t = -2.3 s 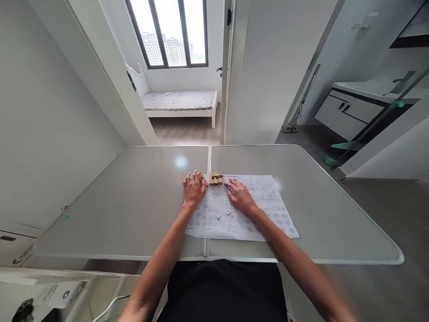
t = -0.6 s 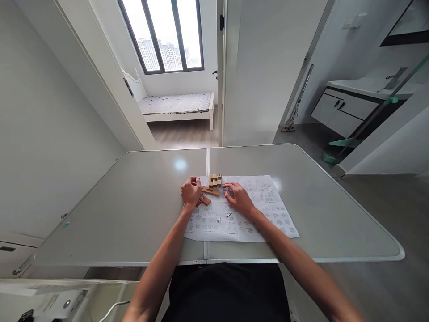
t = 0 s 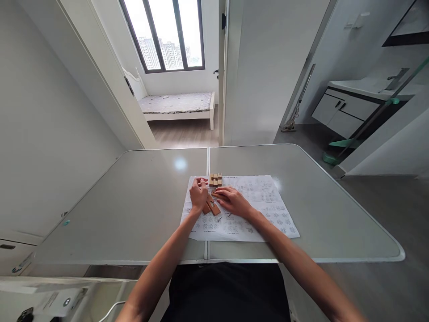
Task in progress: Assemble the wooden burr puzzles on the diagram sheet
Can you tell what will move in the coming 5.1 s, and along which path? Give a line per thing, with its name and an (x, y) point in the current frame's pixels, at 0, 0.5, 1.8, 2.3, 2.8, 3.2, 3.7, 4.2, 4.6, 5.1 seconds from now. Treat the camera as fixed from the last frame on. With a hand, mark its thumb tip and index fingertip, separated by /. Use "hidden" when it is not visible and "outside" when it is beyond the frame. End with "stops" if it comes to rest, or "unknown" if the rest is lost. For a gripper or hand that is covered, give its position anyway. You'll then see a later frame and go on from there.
flat brown wooden puzzle slat: (206, 207) (208, 209) (208, 208) (212, 196) (208, 177) (223, 180) (227, 185) (228, 186) (227, 184) (225, 181)
flat brown wooden puzzle slat: (214, 196) (215, 201) hidden hidden hidden hidden (235, 186) (235, 187) (234, 186) (231, 180)
brown wooden slat with side notch: (214, 207) (215, 208) (221, 196) stops
left hand: (202, 179)/(206, 181) (197, 182)/(202, 183) (216, 188)/(210, 199) (205, 176)/(207, 191) (202, 173)/(205, 178) (215, 180)/(217, 177) (219, 183)/(222, 181) (222, 184)/(224, 183) (220, 182)/(222, 181) (216, 181)/(220, 180)
right hand: (219, 200)/(214, 195) (215, 220)/(210, 198) (218, 203)/(219, 189) (225, 193)/(227, 189) (227, 194)/(232, 192) (231, 180)/(232, 183) (237, 177)/(233, 177) (235, 179)/(233, 178) (235, 179)/(233, 177) (232, 181)/(228, 180)

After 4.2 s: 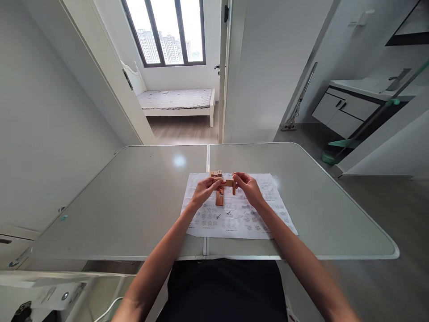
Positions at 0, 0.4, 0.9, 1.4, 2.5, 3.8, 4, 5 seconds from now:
flat brown wooden puzzle slat: (227, 183) (226, 182) (224, 179) (225, 179) (225, 180) (224, 180) (224, 182) (221, 174)
flat brown wooden puzzle slat: (234, 184) (233, 183) (230, 178) (231, 179) (231, 182) (229, 182) (228, 183) (218, 173)
left hand: (221, 181)/(223, 180) (219, 180)/(222, 178) (216, 178)/(219, 177) (216, 179)/(220, 178) (217, 179)/(221, 179) (222, 180)/(225, 180) (222, 181)/(225, 180) (211, 174)/(214, 174)
right hand: (235, 176)/(233, 176) (235, 177)/(233, 174) (231, 179)/(227, 178) (232, 179)/(227, 179) (231, 179)/(224, 180) (229, 181)/(222, 181) (228, 182)/(220, 182) (219, 205)/(219, 186)

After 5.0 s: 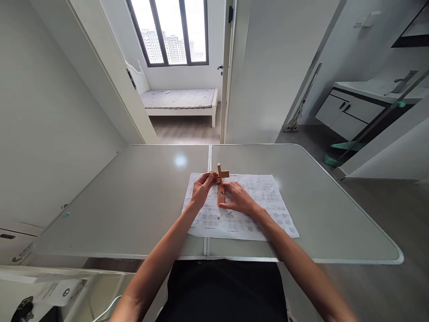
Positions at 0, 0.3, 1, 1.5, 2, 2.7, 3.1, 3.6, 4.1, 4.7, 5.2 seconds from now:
flat brown wooden puzzle slat: (223, 174) (224, 177) (231, 184) (228, 184) (225, 184) (225, 183) (226, 182) (228, 181) (240, 171) (257, 172) (259, 173)
flat brown wooden puzzle slat: (220, 174) (221, 176) (229, 184) (227, 185) (224, 187) (224, 185) (225, 184) (227, 182) (241, 172) (258, 172) (260, 173)
brown wooden slat with side notch: (221, 196) (233, 181) (236, 172) (233, 175) (232, 178) (232, 177) (227, 181) (229, 181) (241, 172) (258, 173) (260, 174)
left hand: (213, 174)/(216, 174) (213, 174)/(217, 174) (224, 182)/(223, 180) (224, 182)/(223, 180) (224, 183)/(224, 181) (222, 181)/(222, 180) (221, 179)/(223, 179) (219, 177)/(224, 173) (217, 175)/(223, 176) (218, 176)/(223, 180) (216, 176)/(220, 181)
right hand: (220, 205)/(220, 186) (228, 188)/(236, 174) (238, 177)/(242, 169) (233, 183)/(238, 170) (229, 189)/(235, 169) (231, 187)/(234, 171) (225, 193)/(230, 175) (226, 192)/(232, 177) (241, 174)/(245, 171) (253, 170)/(264, 173) (257, 168)/(264, 174)

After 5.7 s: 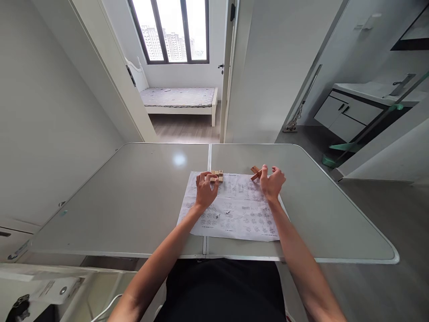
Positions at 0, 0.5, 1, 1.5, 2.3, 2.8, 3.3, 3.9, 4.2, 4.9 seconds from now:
light notched wooden block: (213, 176) (213, 176) (214, 175) (220, 180) (222, 185) (217, 183) (218, 176) (221, 177) (221, 178) (224, 179)
light notched wooden block: (221, 176) (221, 175) (221, 176) (227, 185) (228, 185) (229, 184) (235, 179) (234, 180) (233, 180) (225, 182)
light notched wooden block: (217, 177) (217, 175) (217, 175) (224, 183) (225, 186) (223, 191) stops
left hand: (216, 180)/(217, 179) (222, 188)/(226, 177) (222, 189)/(226, 180) (224, 187)/(229, 186) (222, 192)/(224, 179) (222, 192)/(219, 176) (219, 183)/(217, 169) (223, 186)/(221, 170) (224, 184)/(220, 172) (227, 188)/(222, 173)
right hand: (265, 166)/(270, 168) (237, 181)/(235, 180) (229, 187)/(227, 188) (229, 187)/(228, 187) (227, 192)/(224, 178) (226, 194)/(224, 179) (231, 185)/(234, 175) (237, 176)/(232, 184) (237, 177)/(232, 182) (229, 182)/(231, 186)

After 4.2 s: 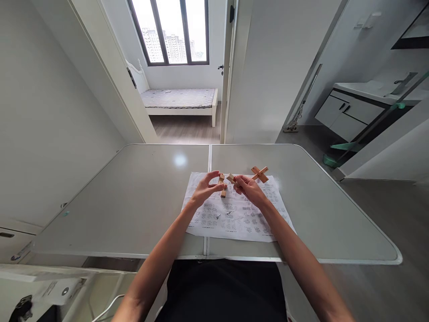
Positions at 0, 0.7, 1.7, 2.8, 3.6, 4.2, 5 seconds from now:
light notched wooden block: (221, 179) (224, 179) (227, 181) (225, 187) (224, 179) (219, 175) (214, 173)
light notched wooden block: (233, 181) (226, 183) (226, 181) (227, 189) (225, 180) (219, 177) (215, 175)
left hand: (224, 184)/(221, 172) (228, 189)/(223, 174) (230, 193)/(227, 178) (228, 185)/(231, 184) (230, 188)/(225, 177) (224, 181)/(222, 175) (221, 179)/(216, 173)
right hand: (238, 177)/(233, 182) (230, 183)/(232, 186) (232, 181)/(232, 187) (229, 186)/(233, 192) (236, 177)/(232, 181) (234, 178)/(232, 180) (223, 194)/(226, 180)

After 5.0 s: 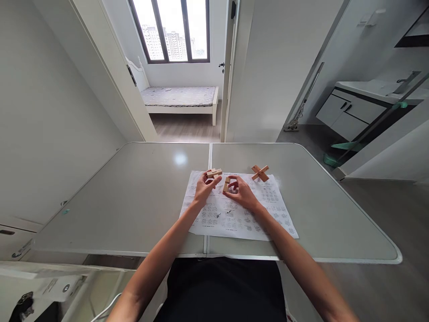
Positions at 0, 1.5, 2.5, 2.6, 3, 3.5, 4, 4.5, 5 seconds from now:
light notched wooden block: (214, 172) (216, 172) (217, 172) (220, 174) (222, 176) (223, 178) stops
light notched wooden block: (214, 174) (216, 174) (217, 173) (221, 175) (223, 177) (224, 179) (224, 180) stops
light notched wooden block: (227, 186) (232, 173) (226, 179) (227, 180) (227, 181) stops
left hand: (221, 177)/(216, 172) (223, 179)/(217, 171) (225, 182)/(217, 170) (228, 185)/(220, 171) (229, 187)/(222, 172) (230, 190)/(225, 175) (229, 189)/(224, 176) (232, 190)/(225, 176) (224, 190)/(225, 179)
right hand: (223, 192)/(226, 179) (236, 175)/(234, 176) (229, 181)/(229, 178) (229, 181)/(229, 178) (229, 183)/(227, 179) (229, 184)/(224, 180) (230, 183)/(225, 179) (229, 183)/(227, 180) (222, 187)/(228, 181)

